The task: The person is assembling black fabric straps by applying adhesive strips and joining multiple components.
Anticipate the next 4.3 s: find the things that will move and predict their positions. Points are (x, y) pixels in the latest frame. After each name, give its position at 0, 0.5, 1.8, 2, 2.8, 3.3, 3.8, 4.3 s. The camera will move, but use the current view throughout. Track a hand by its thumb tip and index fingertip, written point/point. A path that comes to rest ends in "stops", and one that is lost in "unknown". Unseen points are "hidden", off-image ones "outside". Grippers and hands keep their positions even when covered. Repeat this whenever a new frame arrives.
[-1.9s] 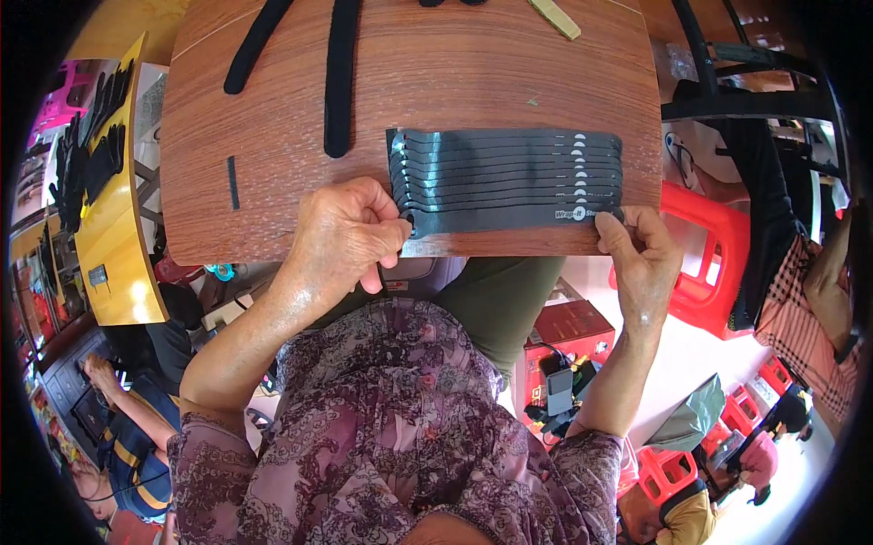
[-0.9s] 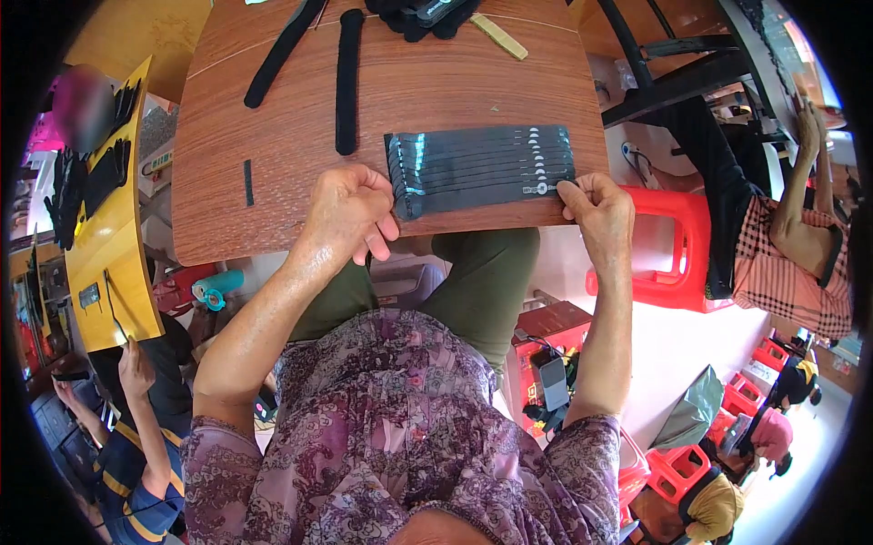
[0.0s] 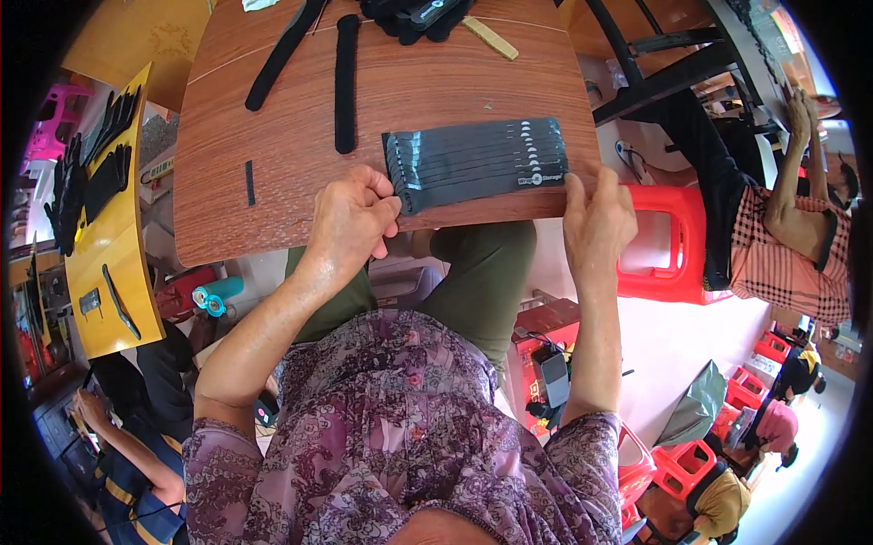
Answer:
stack of gray and black fabric straps: (477, 162) (478, 160) (474, 152) (473, 149) (472, 144) stops
left hand: (393, 199)/(390, 200) (393, 187)/(389, 177) (396, 189)/(392, 175) (398, 189)/(394, 176) (404, 183)/(392, 179) (406, 185)/(394, 181) (408, 185)/(393, 181) (414, 193)/(393, 178)
right hand: (571, 178)/(583, 175) (401, 229)/(420, 202) (419, 204)/(427, 205) (422, 206)/(429, 205) (432, 202)/(438, 200) (436, 206)/(434, 200) (453, 201)/(457, 198) (449, 203)/(455, 195)

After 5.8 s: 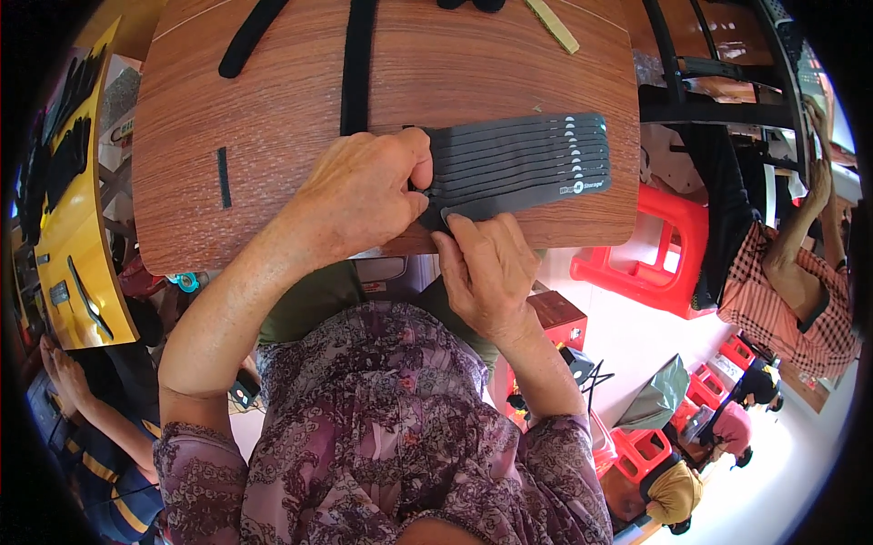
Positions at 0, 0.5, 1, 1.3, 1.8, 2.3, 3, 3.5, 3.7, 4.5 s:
stack of gray and black fabric straps: (511, 165) (513, 163) (515, 164) (513, 163) (511, 164) (514, 160) (508, 161) (536, 185) (508, 232) (490, 191)
left hand: (417, 203)/(406, 185) (412, 195)/(405, 181) (414, 193)/(406, 178) (408, 188)/(405, 179) (426, 197)/(404, 182) (423, 200)/(407, 179) (398, 178)/(406, 154) (374, 188)/(379, 138) (372, 185)/(387, 137) (367, 244)/(349, 166)
right hand: (445, 235)/(456, 217) (445, 251)/(442, 222) (445, 248)/(435, 222) (441, 250)/(435, 222) (438, 263)/(436, 224) (463, 253)/(458, 207) (571, 143)/(617, 117) (601, 207)/(619, 194) (573, 290)/(616, 284) (625, 198)/(605, 188)

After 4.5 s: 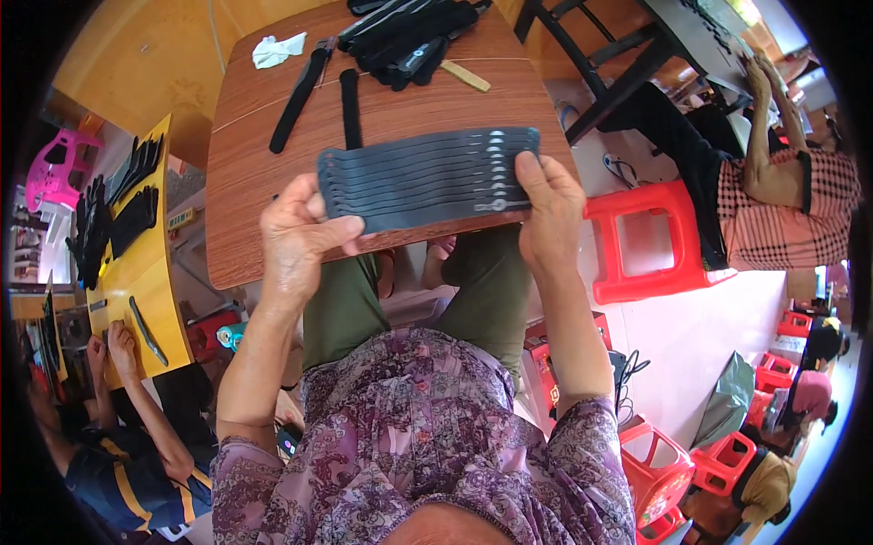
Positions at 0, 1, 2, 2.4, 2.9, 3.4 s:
stack of gray and black fabric straps: (428, 178) (452, 133) (419, 106) (413, 116) (418, 111) (407, 106)
left hand: (363, 220)/(350, 182) (399, 157)/(395, 135) (356, 130)/(364, 107) (342, 147)/(362, 114) (351, 133)/(360, 116) (320, 113)/(337, 86)
right hand: (525, 158)/(514, 161) (508, 148)/(517, 132) (495, 109)/(494, 115) (497, 120)/(490, 126) (506, 115)/(500, 115) (508, 98)/(500, 83)

